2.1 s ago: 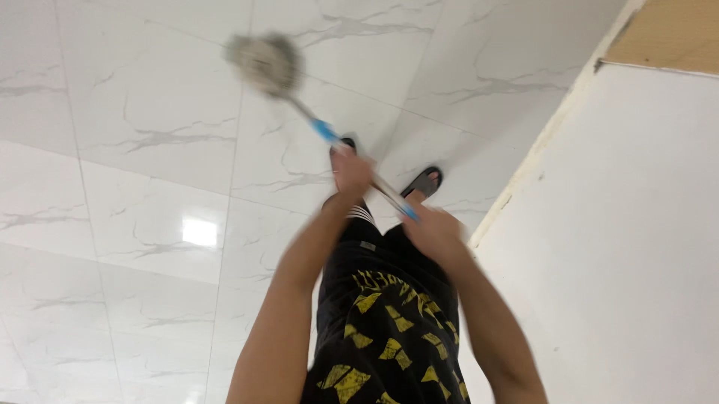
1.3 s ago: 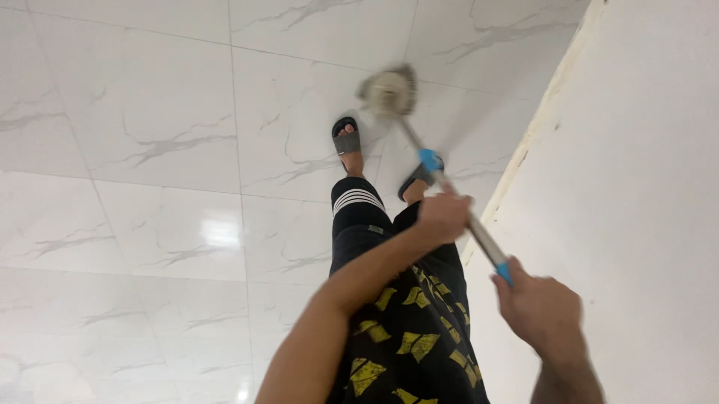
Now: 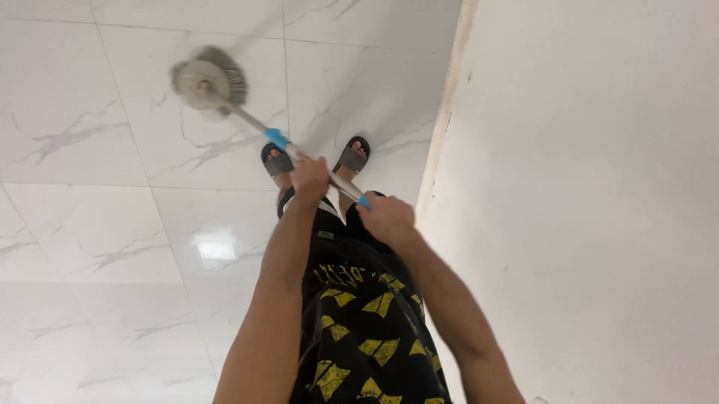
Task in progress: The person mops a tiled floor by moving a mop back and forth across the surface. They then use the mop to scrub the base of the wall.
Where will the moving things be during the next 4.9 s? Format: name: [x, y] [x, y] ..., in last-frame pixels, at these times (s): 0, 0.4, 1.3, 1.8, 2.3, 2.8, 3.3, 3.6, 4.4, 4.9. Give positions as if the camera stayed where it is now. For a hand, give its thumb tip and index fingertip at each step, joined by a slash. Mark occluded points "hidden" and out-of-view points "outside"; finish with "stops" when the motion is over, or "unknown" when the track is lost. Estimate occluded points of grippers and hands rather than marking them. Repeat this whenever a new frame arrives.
spin mop with metal and blue handle: [275, 137] [449, 175] [250, 163] [254, 170] [259, 180] [406, 224] [385, 227] [415, 235] [305, 237] [201, 238]
left hand: [334, 181]/[328, 168] [479, 240]/[477, 221] [309, 214]/[306, 202] [304, 232]/[300, 214] [320, 224]/[312, 208] [439, 277]/[434, 258] [418, 269]/[417, 250] [438, 286]/[441, 272] [347, 285]/[348, 265] [257, 264]/[255, 251]
right hand: [364, 207]/[375, 209] [503, 291]/[526, 285] [314, 257]/[336, 245] [284, 292]/[309, 270] [341, 256]/[352, 245] [459, 333]/[473, 316] [445, 323]/[458, 313] [450, 346]/[471, 338] [346, 346]/[373, 339] [256, 311]/[271, 304]

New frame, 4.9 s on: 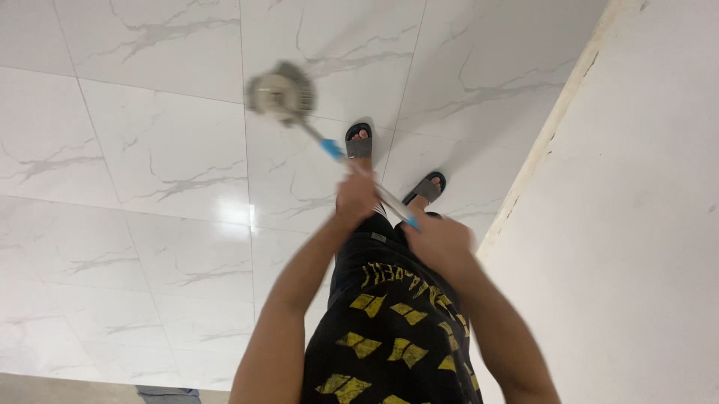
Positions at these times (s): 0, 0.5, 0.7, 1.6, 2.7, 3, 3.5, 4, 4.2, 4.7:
spin mop with metal and blue handle: [331, 147] [445, 184] [580, 228] [558, 240] [465, 246] [371, 224] [414, 227] [341, 207] [295, 203] [541, 278]
left hand: [375, 192]/[372, 178] [475, 231]/[469, 217] [592, 283]/[590, 268] [576, 297]/[576, 274] [488, 303]/[491, 288] [408, 273]/[406, 263] [453, 277]/[448, 270] [382, 257]/[378, 230] [338, 228]/[328, 214] [556, 329]/[555, 312]
right hand: [408, 228]/[417, 225] [527, 278]/[530, 268] [637, 340]/[648, 336] [621, 352]/[632, 351] [504, 364]/[524, 359] [427, 331]/[439, 317] [474, 344]/[490, 336] [404, 297]/[413, 284] [365, 270]/[373, 264] [578, 386]/[591, 381]

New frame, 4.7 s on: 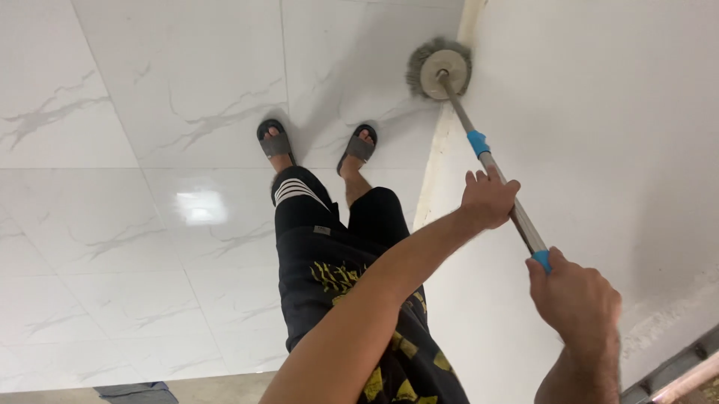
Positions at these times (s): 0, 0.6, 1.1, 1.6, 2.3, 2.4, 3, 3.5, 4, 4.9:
spin mop with metal and blue handle: [477, 143] [315, 140] [406, 173] [177, 162] [219, 192] [171, 195] [440, 243] [261, 231] [414, 254] [332, 269]
left hand: [506, 211]/[504, 190] [370, 182]/[358, 169] [442, 232]/[443, 211] [259, 196]/[254, 187] [285, 226]/[276, 211] [242, 220]/[229, 203] [466, 289]/[468, 276] [323, 246]/[312, 239] [439, 305]/[440, 293] [365, 318]/[366, 301]
right hand: [532, 266]/[552, 260] [407, 219]/[415, 214] [465, 289]/[487, 280] [264, 235]/[280, 229] [288, 270]/[306, 256] [252, 254]/[268, 248] [483, 346]/[503, 338] [345, 284]/[354, 280] [463, 352]/[484, 344] [368, 379]/[392, 372]

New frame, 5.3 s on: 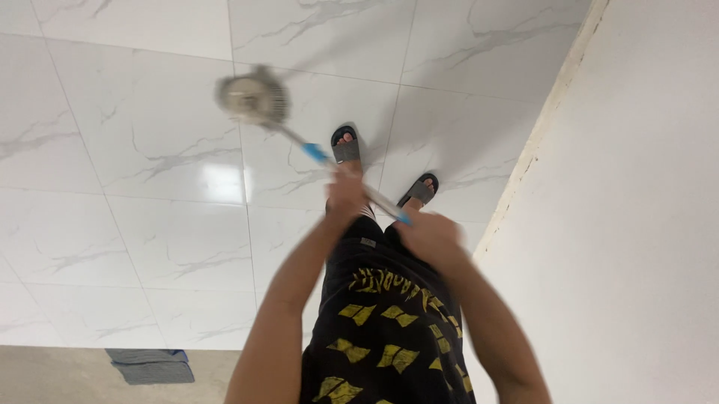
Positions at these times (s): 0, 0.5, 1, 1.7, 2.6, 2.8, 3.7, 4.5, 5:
spin mop with metal and blue handle: [315, 151] [441, 183] [466, 205] [504, 216] [422, 241] [402, 240] [506, 266] [495, 274] [353, 260]
left hand: [362, 195]/[357, 182] [470, 232]/[462, 218] [483, 249]/[482, 234] [514, 261]/[511, 252] [442, 270]/[439, 258] [427, 267]/[426, 257] [514, 302]/[510, 290] [528, 327]/[522, 312] [395, 280]/[386, 277]
right hand: [398, 228]/[409, 224] [524, 274]/[524, 267] [534, 298]/[537, 290] [519, 264]/[527, 265] [453, 313]/[465, 320] [444, 312]/[457, 314] [533, 332]/[540, 337] [559, 370]/[568, 365] [421, 335]/[430, 318]

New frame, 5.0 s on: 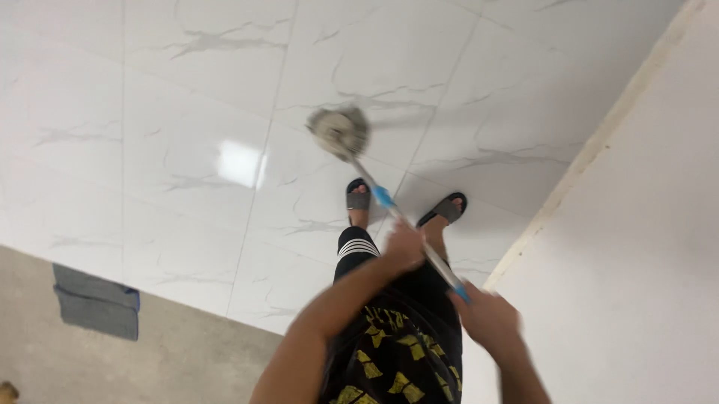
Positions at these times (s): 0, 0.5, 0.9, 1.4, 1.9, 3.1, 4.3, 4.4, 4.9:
spin mop with metal and blue handle: [382, 196] [436, 225] [351, 211] [398, 230] [480, 286] [316, 249] [332, 261] [388, 290] [374, 291]
left hand: [423, 238]/[412, 235] [478, 286]/[479, 274] [401, 253]/[395, 244] [433, 265]/[429, 246] [500, 341]/[492, 330] [351, 258]/[346, 263] [364, 293]/[361, 280] [415, 331]/[413, 320] [398, 323]/[395, 317]
right hand: [452, 295]/[464, 283] [520, 352]/[541, 339] [424, 291]/[435, 282] [462, 298]/[469, 303] [507, 354]/[513, 352] [361, 322]/[370, 324] [385, 336]/[392, 336] [436, 378]/[445, 380] [412, 372]/[420, 378]

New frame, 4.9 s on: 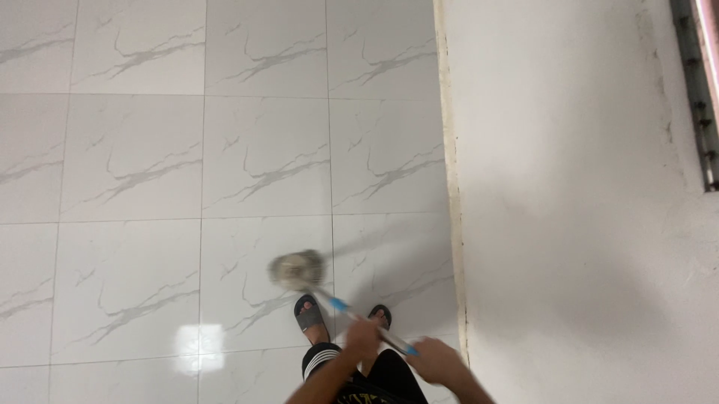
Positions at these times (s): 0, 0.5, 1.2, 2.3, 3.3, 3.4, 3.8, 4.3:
spin mop with metal and blue handle: [337, 304] [407, 295] [316, 296] [284, 371] outside outside outside outside
left hand: [380, 338]/[375, 335] [449, 341]/[444, 332] [378, 319]/[366, 309] [347, 390]/[343, 381] outside outside outside outside
right hand: [405, 359]/[419, 366] [478, 365]/[490, 381] [397, 340]/[405, 342] outside outside outside outside outside

